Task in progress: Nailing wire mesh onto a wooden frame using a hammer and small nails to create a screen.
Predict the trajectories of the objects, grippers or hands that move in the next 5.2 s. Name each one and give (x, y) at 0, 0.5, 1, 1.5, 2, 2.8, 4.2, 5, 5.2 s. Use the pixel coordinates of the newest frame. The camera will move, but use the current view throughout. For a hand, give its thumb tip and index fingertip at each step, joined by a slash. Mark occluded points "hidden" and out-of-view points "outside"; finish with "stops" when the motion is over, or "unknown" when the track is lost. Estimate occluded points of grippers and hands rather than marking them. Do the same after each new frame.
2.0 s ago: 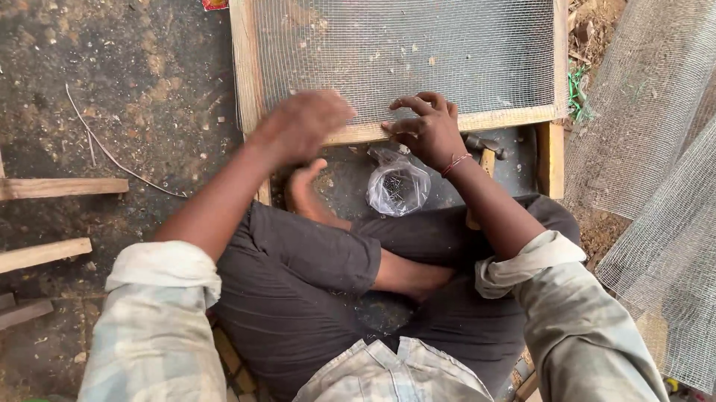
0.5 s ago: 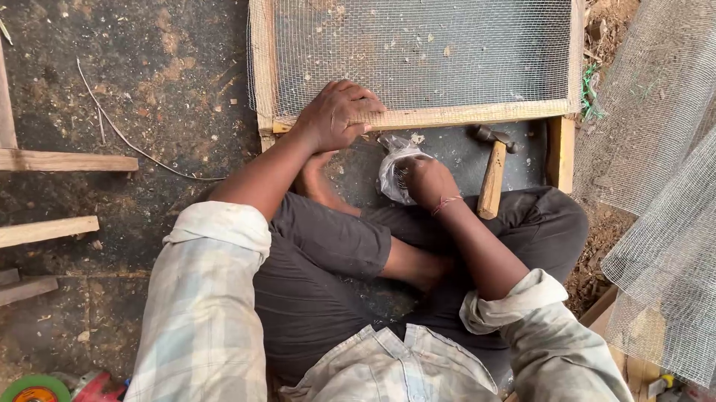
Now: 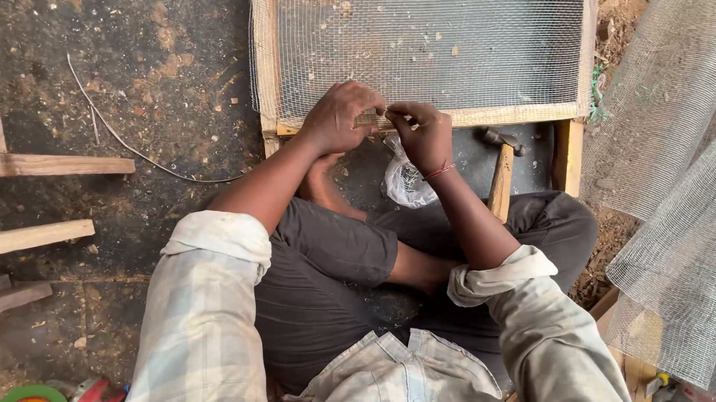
ball-peen hammer with wooden handle: (502, 171) (502, 171) (502, 171) (505, 165) (421, 130) (418, 126) (452, 131) (412, 139) (442, 128)
left hand: (375, 129)/(379, 108) (373, 129)/(373, 121) (374, 129)/(382, 123) (377, 128)/(382, 123) (374, 128)/(380, 120) (371, 130)/(375, 122) (368, 127)/(358, 99) stops
right hand: (391, 113)/(392, 106) (390, 113)/(387, 105) (393, 123)/(386, 114) (488, 182)/(506, 158) (418, 182)/(443, 126) (414, 179)/(437, 127) (438, 181)/(474, 140) (422, 177)/(429, 133) (439, 177)/(461, 135)

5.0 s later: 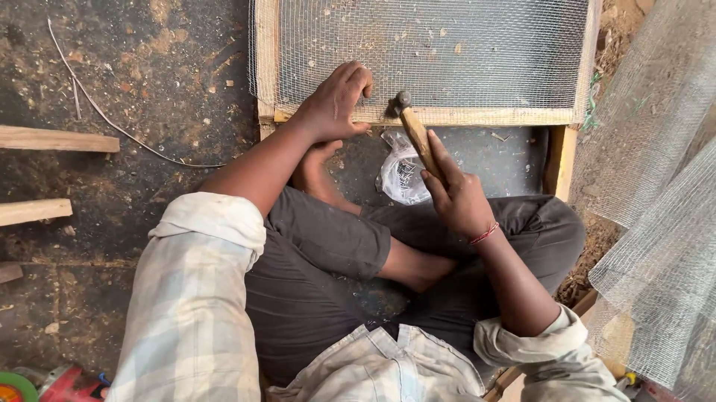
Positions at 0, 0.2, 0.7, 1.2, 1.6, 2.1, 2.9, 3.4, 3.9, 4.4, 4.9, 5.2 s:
ball-peen hammer with wooden handle: (416, 136) (450, 127) (495, 168) (507, 163) (507, 163) (507, 163) (507, 163) (507, 163) (507, 163) (507, 163) (507, 163) (492, 154)
small metal nail: hidden hidden hidden hidden hidden hidden (296, 57) (306, 71) (301, 100) stops
left hand: (366, 123)/(363, 92) (368, 123)/(363, 91) (372, 112)/(364, 89) (266, 65)/(237, 68) (271, 86)/(245, 79) (267, 89)/(238, 82) (258, 92)/(224, 42) (292, 117)/(281, 105) (291, 116)/(283, 100) (290, 115)/(294, 107) (287, 109)/(298, 103) (289, 108)/(299, 105)
right hand: (424, 175)/(434, 131) (444, 177)/(471, 136) (499, 194)/(507, 158) (399, 182)/(398, 176) (398, 173)/(398, 170) (388, 147)/(380, 140) (306, 100)/(298, 58) (316, 78)/(307, 67) (308, 99)/(307, 93) (306, 105)/(299, 98) (416, 144)/(442, 118) (489, 171)/(504, 140)

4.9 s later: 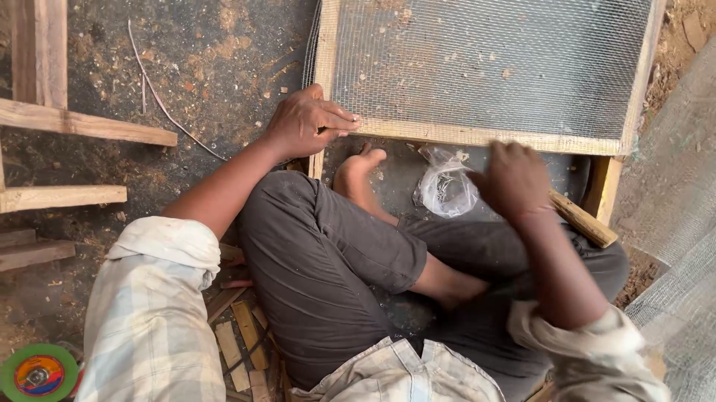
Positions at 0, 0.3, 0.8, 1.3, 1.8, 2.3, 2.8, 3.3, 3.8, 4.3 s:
ball-peen hammer with wooden handle: (563, 205) (540, 191) (429, 157) (385, 133) (405, 123) (428, 135) (477, 142) (519, 162) (390, 142) (384, 154)
left hand: (344, 131)/(355, 126) (344, 129)/(355, 127) (342, 131)/(354, 127) (338, 133)/(347, 128) (340, 133)/(345, 130) (342, 133)/(322, 106) (342, 134)/(322, 107) (344, 136)/(323, 111) (340, 138)/(320, 111) (343, 109)/(295, 67)
right hand: (465, 174)/(494, 151) (535, 207)/(553, 177) (433, 189)/(436, 150) (396, 165)/(400, 124) (408, 159)/(425, 117) (413, 185)/(451, 142) (440, 198)/(496, 160) (441, 202)/(501, 166) (394, 183)/(411, 139) (385, 180)/(391, 145)

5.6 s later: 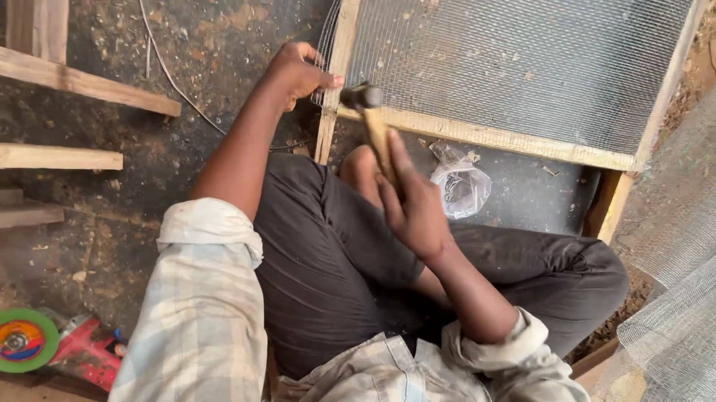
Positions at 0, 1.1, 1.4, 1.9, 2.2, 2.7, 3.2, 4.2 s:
ball-peen hammer with wooden handle: (378, 136) (544, 189) (560, 208) (560, 208) (560, 208) (560, 208) (560, 208) (548, 179)
small metal nail: hidden hidden hidden hidden hidden (454, 182) (446, 159) (344, 62)
left hand: (339, 82)/(320, 60) (344, 77)/(323, 70) (345, 69)/(322, 57) (336, 60)/(323, 56) (336, 60)/(311, 49) (456, 182)/(462, 172) (442, 161)/(442, 155) (340, 65)/(339, 58)
right hand: (376, 172)/(391, 130) (537, 201)/(530, 195) (441, 193)/(443, 191) (449, 195)/(447, 193) (452, 190)/(451, 188) (453, 188)/(453, 185) (463, 180)/(479, 165) (543, 204)/(557, 175)

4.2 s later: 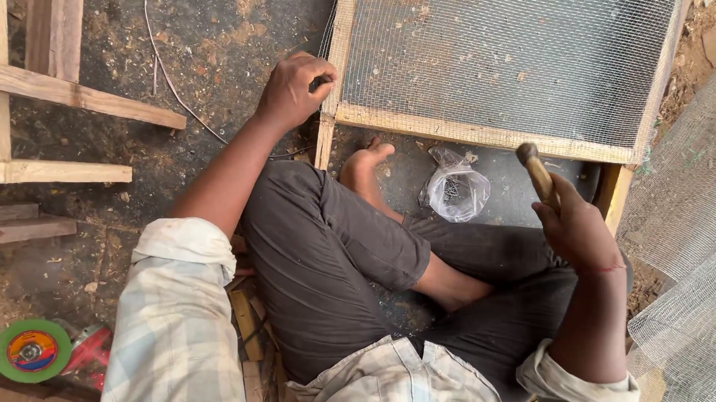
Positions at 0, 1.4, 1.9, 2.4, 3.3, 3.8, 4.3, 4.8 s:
ball-peen hammer with wooden handle: (543, 184) (391, 57) (351, 91) (389, 68) (372, 76) (404, 49) (384, 57) (358, 72)
left hand: (330, 83)/(330, 77) (329, 87)/(299, 54) (338, 111)/(322, 102) (332, 96)/(326, 70) (339, 94)/(332, 88) (334, 92)/(315, 72) (330, 98)/(325, 90) (328, 107)/(323, 96)
right hand: (539, 209)/(552, 180) (388, 112)/(413, 53) (363, 131)/(366, 76) (392, 118)/(413, 58) (374, 126)/(387, 69) (391, 113)/(417, 50) (385, 112)/(406, 54) (367, 117)/(378, 68)

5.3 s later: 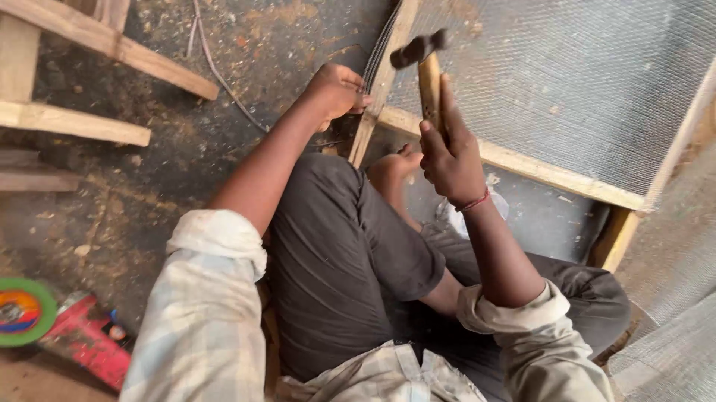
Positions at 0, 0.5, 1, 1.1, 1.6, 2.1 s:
ball-peen hammer with wooden handle: (430, 87) (456, 80) (472, 69) (497, 54) (487, 84) (431, 122)
right hand: (425, 128)/(443, 81) (453, 103)/(442, 70) (465, 106)/(459, 70) (479, 98)/(506, 46) (454, 123)/(483, 81) (435, 158)/(444, 111)

